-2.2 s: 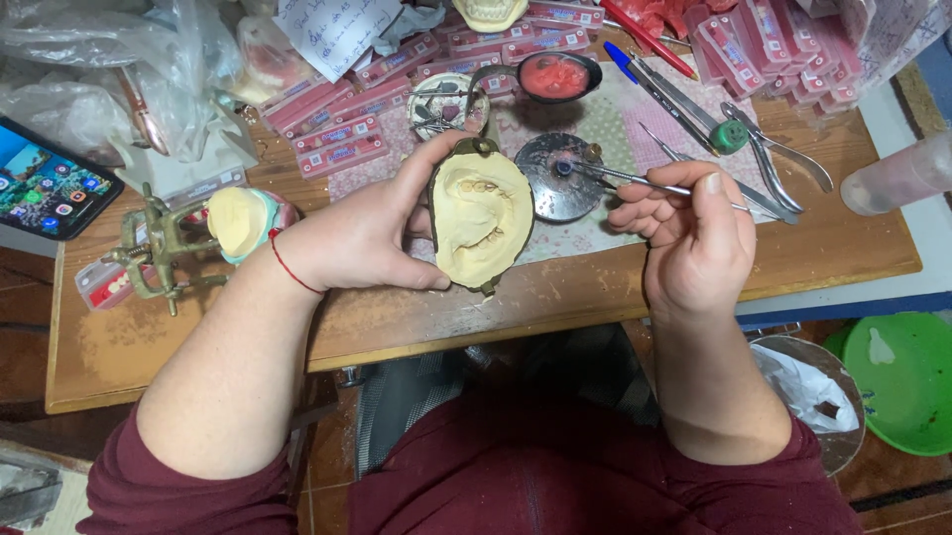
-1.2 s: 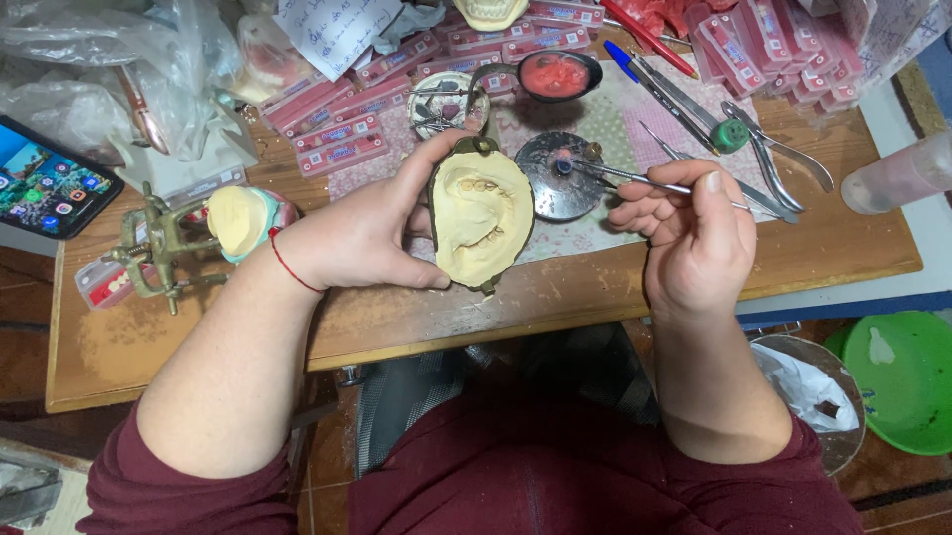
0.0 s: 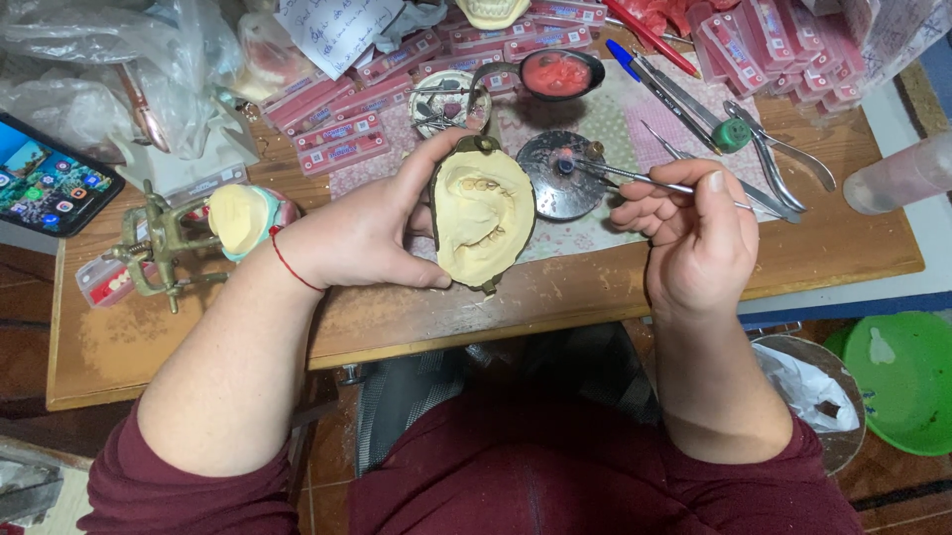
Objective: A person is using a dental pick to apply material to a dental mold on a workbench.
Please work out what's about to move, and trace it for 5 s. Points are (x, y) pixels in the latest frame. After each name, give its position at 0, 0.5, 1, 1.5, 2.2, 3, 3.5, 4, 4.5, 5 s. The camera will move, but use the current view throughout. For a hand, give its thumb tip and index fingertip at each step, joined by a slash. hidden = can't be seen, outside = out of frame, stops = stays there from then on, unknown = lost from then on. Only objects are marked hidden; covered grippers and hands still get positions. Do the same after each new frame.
double-ended metal dental pick: (662, 184) (662, 184) (663, 184) (662, 185) (665, 183) (587, 287) (564, 295) (534, 245) (547, 260) (531, 256)
right hand: (723, 174)/(667, 173) (722, 175)/(667, 174) (720, 175)/(665, 174) (718, 173)/(664, 173) (728, 173)/(669, 171) (607, 288)/(583, 283) (547, 276)/(551, 286) (507, 227)/(527, 244) (513, 251)/(502, 253) (501, 257)/(499, 253)

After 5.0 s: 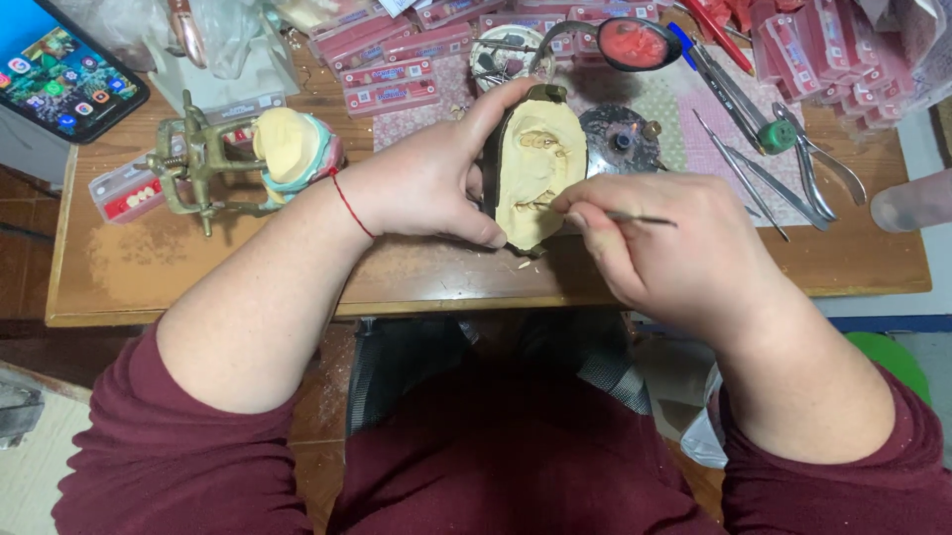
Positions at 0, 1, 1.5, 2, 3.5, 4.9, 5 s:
double-ended metal dental pick: (602, 213) (623, 232) (638, 252) (651, 251) (725, 170) stops
right hand: (572, 210)/(568, 207) (596, 211)/(580, 209) (636, 254)/(597, 239) (661, 253)/(611, 244) (760, 157)/(724, 158) (768, 167)/(715, 164) (770, 162)/(717, 169)

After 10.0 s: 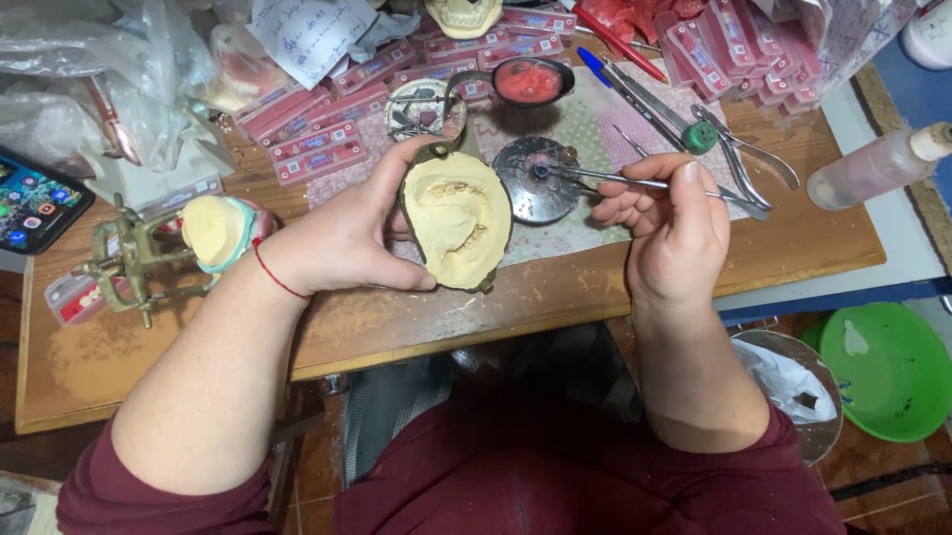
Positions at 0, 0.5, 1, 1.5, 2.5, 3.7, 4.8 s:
double-ended metal dental pick: (654, 184) (654, 185) (653, 184) (654, 183) (652, 183) (662, 185) (522, 314)
left hand: (427, 285)/(446, 146) (427, 284)/(446, 145) (428, 285)/(447, 145) (430, 284)/(447, 143) (431, 283)/(448, 139) (431, 282)/(447, 137) (431, 284)/(429, 135)
right hand: (696, 165)/(643, 171) (699, 165)/(644, 171) (699, 166)/(645, 172) (700, 164)/(645, 170) (698, 164)/(643, 170) (708, 168)/(649, 171) (521, 304)/(517, 306)

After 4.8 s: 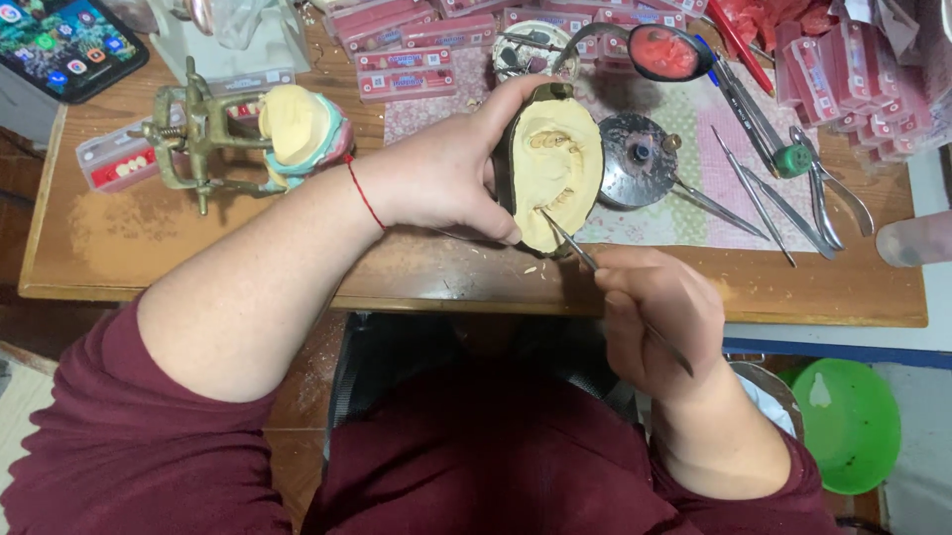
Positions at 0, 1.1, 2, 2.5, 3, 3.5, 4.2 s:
double-ended metal dental pick: (614, 288) (628, 227) (633, 197) (645, 217) (647, 256) (648, 268) (681, 278)
left hand: (508, 237)/(552, 79) (516, 227)/(552, 69) (517, 222)/(554, 66) (519, 226)/(552, 64) (515, 232)/(553, 73) (513, 237)/(560, 77) (513, 239)/(574, 82)
right hand: (617, 279)/(611, 280) (591, 213)/(580, 219) (605, 179)/(596, 194) (622, 188)/(606, 207) (644, 256)/(610, 234) (658, 282)/(616, 253) (690, 283)/(640, 267)

